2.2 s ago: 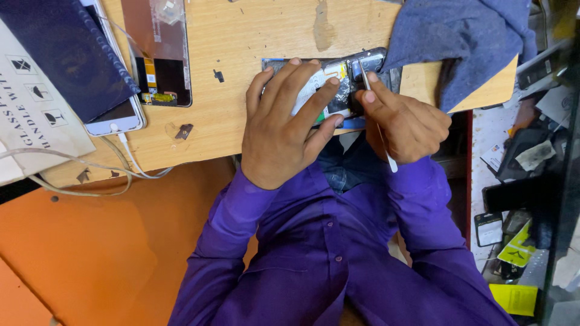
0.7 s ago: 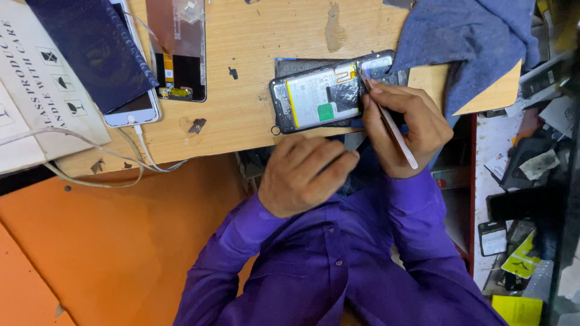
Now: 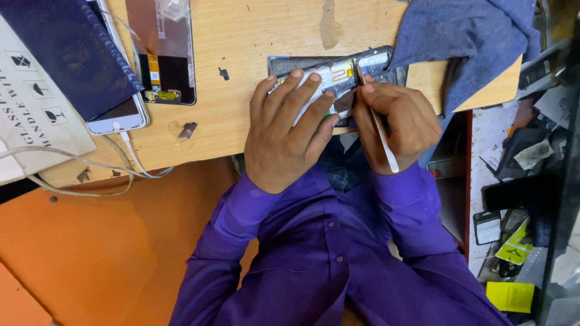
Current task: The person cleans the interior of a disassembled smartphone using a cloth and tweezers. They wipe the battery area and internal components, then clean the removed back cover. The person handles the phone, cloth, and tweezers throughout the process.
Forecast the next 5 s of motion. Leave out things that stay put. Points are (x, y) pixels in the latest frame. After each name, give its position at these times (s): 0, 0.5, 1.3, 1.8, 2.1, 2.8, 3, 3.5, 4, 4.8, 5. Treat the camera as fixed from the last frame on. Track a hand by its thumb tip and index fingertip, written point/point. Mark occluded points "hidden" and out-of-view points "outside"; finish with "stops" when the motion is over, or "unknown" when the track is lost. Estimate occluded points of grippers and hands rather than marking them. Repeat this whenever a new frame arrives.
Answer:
opened smartphone with exposed battery: (332, 87) (332, 86) (334, 85) (338, 85) (334, 86) (334, 86) (334, 86) (326, 89) (248, 56) (245, 56) (245, 62)
metal tweezers: (377, 122) (380, 120) (379, 120) (392, 120) (408, 141) (559, 233) (502, 231) (400, 163) outside (397, 64) outside
grey phone back cover: outside outside outside outside outside outside outside outside outside (353, 63) (358, 73)
flat black packet with blue label: (285, 63) (285, 63) (285, 63) (285, 63) (285, 63) (285, 63) (285, 63) (285, 63) (294, 50) (292, 41) (292, 41)
right hand: (360, 89)/(369, 93) (359, 84)/(367, 89) (356, 84)/(365, 86) (363, 88)/(374, 85) (366, 126)/(388, 118) (522, 169)/(491, 140) (465, 151)/(438, 131) (362, 116)/(384, 86) outside (377, 79)/(374, 37) outside

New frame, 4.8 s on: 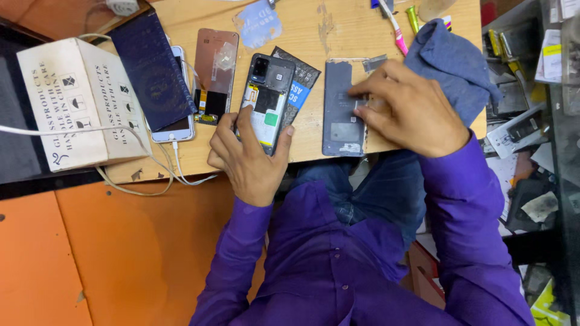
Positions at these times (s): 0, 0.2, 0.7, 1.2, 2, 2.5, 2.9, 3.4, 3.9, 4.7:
metal tweezers: (357, 98) (332, 53) (332, 46) stops
blue-grey cloth: (451, 68) (451, 68) (428, 77) (458, 226) (400, 148) (397, 148) (394, 143) (384, 87) (378, 64) (417, 158)
grey phone back cover: (343, 108) (348, 116) (347, 108) (350, 106) (357, 103) (355, 102) (354, 100) (356, 102) (358, 102) (369, 126)
left hand: (290, 130)/(247, 106) (337, 157)/(323, 123) (359, 164)/(353, 135) (463, 264)/(465, 235) (381, 159)/(380, 130) (381, 159)/(378, 130) (382, 158)/(379, 130) (382, 163)/(382, 134) (379, 164)/(380, 136) (380, 141)/(382, 119)
right hand: (360, 117)/(354, 89) (337, 61)/(331, 39) (421, 47)/(456, 27) (487, 257)/(494, 249) (403, 167)/(393, 146) (409, 170)/(393, 147) (407, 166)/(391, 141) (390, 113)/(380, 92) (385, 90)/(375, 74) (420, 169)/(421, 157)

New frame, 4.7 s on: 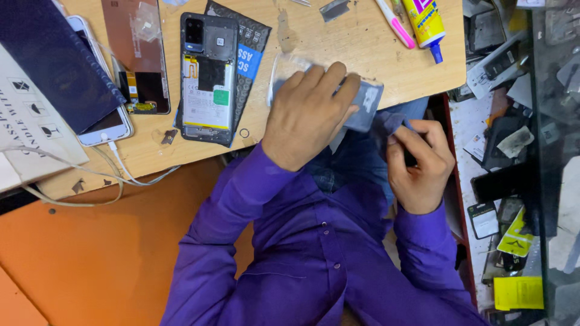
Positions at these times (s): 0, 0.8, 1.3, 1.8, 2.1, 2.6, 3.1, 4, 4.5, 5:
blue-grey cloth: (391, 125) (371, 134) (334, 58) (328, 48) (325, 24) (335, 23) (342, 102) (388, 45) outside outside
grey phone back cover: (335, 95) (317, 74) (311, 67) (309, 68) (313, 69) (320, 73) (312, 90) (322, 92) (339, 109) (335, 69)
left hand: (350, 111)/(350, 85) (339, 114)/(331, 79) (334, 114)/(328, 81) (334, 114)/(326, 80) (334, 115)/(329, 87) (337, 116)/(334, 84) (353, 155)/(330, 98) (335, 160)/(326, 112) (316, 145)/(335, 123) (339, 136)/(342, 121)
right hand: (395, 136)/(395, 124) (373, 151)/(365, 133) (342, 90)/(334, 67) (343, 83)/(336, 63) (336, 58)/(329, 37) (345, 50)/(334, 33) (330, 74)/(311, 62) outside outside outside

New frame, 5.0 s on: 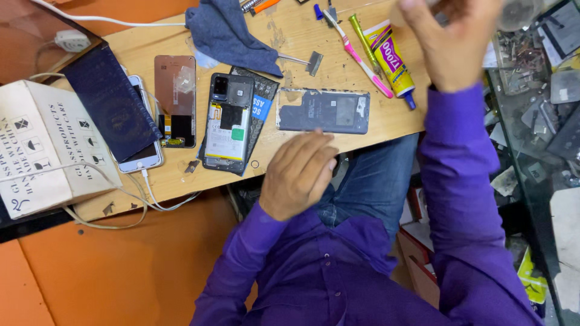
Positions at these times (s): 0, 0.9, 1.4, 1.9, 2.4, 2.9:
yellow T7000 glue tube: (391, 62) (391, 62) (373, 47) (396, 166) (388, 202) (472, 190)
blue glue cap: (410, 101) (410, 101) (400, 95) (355, 171) (348, 204) (335, 132)
left hand: (330, 163)/(331, 150) (341, 156)/(334, 130) (339, 151)/(330, 126) (371, 202)/(357, 180) (353, 205)/(338, 198) (345, 136)/(336, 134)

